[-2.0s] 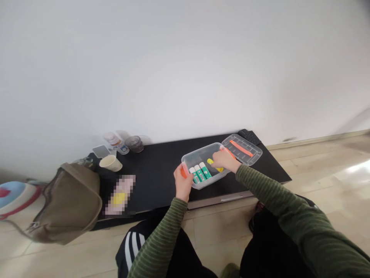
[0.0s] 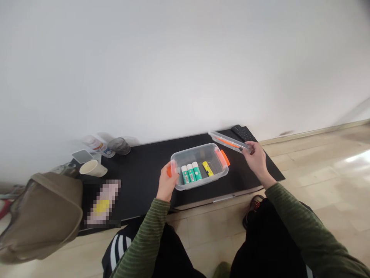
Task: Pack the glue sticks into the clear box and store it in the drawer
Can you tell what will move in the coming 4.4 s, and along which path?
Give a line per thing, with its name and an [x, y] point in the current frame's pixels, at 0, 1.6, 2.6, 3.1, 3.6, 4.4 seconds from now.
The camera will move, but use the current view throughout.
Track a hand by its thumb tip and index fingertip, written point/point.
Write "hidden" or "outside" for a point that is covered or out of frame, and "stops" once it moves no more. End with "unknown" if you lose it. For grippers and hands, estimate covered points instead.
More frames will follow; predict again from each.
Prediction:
clear lid with orange handle: [230, 142] [201, 160] stops
left hand: [178, 171]/[173, 163] [175, 164]/[178, 160] [178, 167]/[181, 164] [181, 169]/[177, 161] stops
right hand: [245, 149]/[246, 144] [213, 141]/[213, 142] [224, 144]/[220, 150] [222, 157]/[224, 147] [222, 157]/[226, 146] [226, 159]/[226, 145]

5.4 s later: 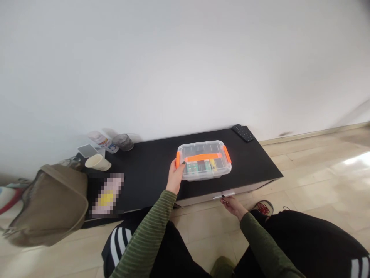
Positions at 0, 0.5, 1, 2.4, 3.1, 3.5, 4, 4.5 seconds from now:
clear plastic box with orange latches: [203, 163] [203, 164] [203, 166] [209, 217] [206, 216] [206, 216] hidden hidden
clear lid with orange handle: [203, 158] [203, 158] [203, 160] [209, 212] [206, 210] [206, 210] hidden hidden
white drawer with metal handle: [223, 194] [227, 214] [235, 241] [235, 241] [235, 238] [234, 229] [225, 199] [223, 195]
left hand: [185, 163]/[182, 158] [186, 164]/[185, 161] [186, 169]/[184, 165] [194, 220]/[191, 210] [218, 248]/[221, 254] [216, 239]/[221, 247] [211, 212]/[213, 208] [218, 241]/[215, 243]
right hand: [222, 198]/[225, 198] [227, 222]/[230, 219] [234, 247]/[236, 257] [227, 216]/[226, 209] [228, 236]/[227, 238] [227, 232]/[226, 238] [219, 211]/[216, 207] [222, 241]/[220, 239]

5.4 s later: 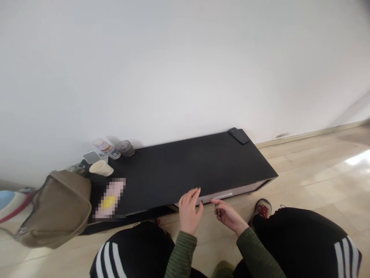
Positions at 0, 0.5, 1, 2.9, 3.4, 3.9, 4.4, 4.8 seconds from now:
clear plastic box with orange latches: hidden hidden hidden [224, 191] [205, 169] [201, 166] stops
clear lid with orange handle: hidden hidden hidden [223, 186] [205, 163] [200, 160] stops
white drawer with metal handle: [220, 195] [221, 196] hidden [219, 214] [217, 198] stops
yellow glue stick: hidden hidden hidden [229, 194] [209, 170] [213, 167] [212, 166] [212, 163]
left hand: [200, 203]/[198, 187] [203, 211]/[202, 192] [203, 211]/[202, 192] [215, 225]/[221, 224] [172, 182]/[176, 183] [181, 160]/[181, 161] [178, 160]/[181, 161] [176, 160]/[180, 161]
right hand: [217, 206]/[213, 199] [221, 195]/[222, 196] unknown

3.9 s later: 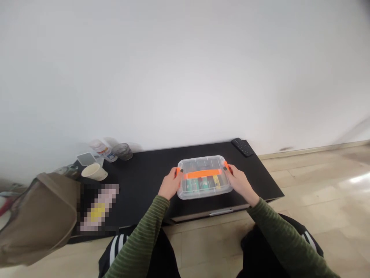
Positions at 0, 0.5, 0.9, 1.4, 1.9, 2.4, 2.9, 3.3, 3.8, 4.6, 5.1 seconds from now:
clear plastic box with orange latches: [203, 179] [204, 179] [203, 177] [198, 177] [187, 171] [187, 170] [186, 170] [186, 170] [187, 169] [178, 169] [179, 170]
clear lid with orange handle: [203, 175] [204, 174] [203, 172] [200, 171] [241, 150] [230, 161] stops
yellow glue stick: [216, 181] [215, 180] [215, 177] [212, 174] [201, 169] [201, 169] [201, 170] [200, 170] [196, 169] [190, 167] [192, 166]
green glue stick: hidden hidden hidden hidden [178, 178] [179, 178] [178, 178] [178, 178] [178, 180] [168, 177] [172, 180]
green glue stick: hidden hidden hidden hidden [192, 173] [192, 172] [191, 173] [190, 174] [188, 174] [208, 153] [204, 187]
green glue stick: hidden hidden hidden hidden [196, 170] [197, 171] [196, 172] [194, 172] [202, 163] [213, 149] [208, 187]
left hand: [182, 171]/[182, 171] [179, 170]/[181, 171] [177, 170]/[181, 171] [171, 170]/[175, 171] [161, 172]/[165, 172] [174, 178]/[176, 175] [188, 186]/[185, 184] [189, 186]/[186, 186] [191, 188]/[189, 188] [183, 182]/[182, 179] [203, 185]/[202, 184]
right hand: [225, 170]/[224, 166] [231, 168]/[227, 173] [223, 165]/[219, 160] [222, 161]/[221, 150] [256, 157]/[264, 151] [244, 174]/[238, 175] [239, 173]/[233, 173] [214, 166]/[210, 163] [192, 183]/[191, 173] [204, 159]/[210, 146] [206, 189]/[204, 183]

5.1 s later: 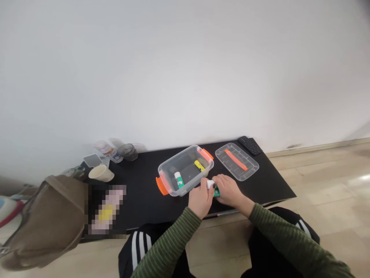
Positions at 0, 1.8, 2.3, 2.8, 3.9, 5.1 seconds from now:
yellow glue stick: [199, 166] hidden hidden [216, 158] [236, 168] [230, 163]
green glue stick: [179, 181] [179, 181] [194, 175] [213, 167] [231, 171] [225, 167]
green glue stick: [213, 188] [222, 175] stops
green glue stick: [217, 188] [224, 170] stops
left hand: [212, 186]/[210, 184] [226, 200]/[226, 195] [221, 195]/[222, 187] [209, 178]/[211, 173] [217, 185]/[213, 184] [215, 184]/[215, 174]
right hand: [215, 190]/[212, 183] [181, 177]/[188, 174] unknown

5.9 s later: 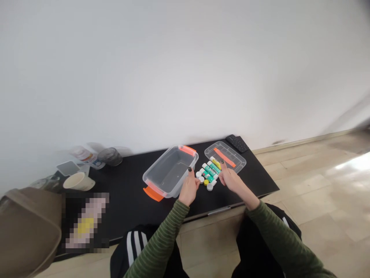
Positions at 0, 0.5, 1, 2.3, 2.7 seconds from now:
yellow glue stick: [216, 163] [217, 163] [216, 163] [216, 174] [215, 175]
yellow glue cap: [206, 182] [206, 182] [207, 183] [201, 171] [204, 173]
left hand: [190, 169]/[193, 190] [201, 180]/[204, 181] [203, 186]/[207, 181] [202, 173]/[202, 169] [205, 175]/[204, 172]

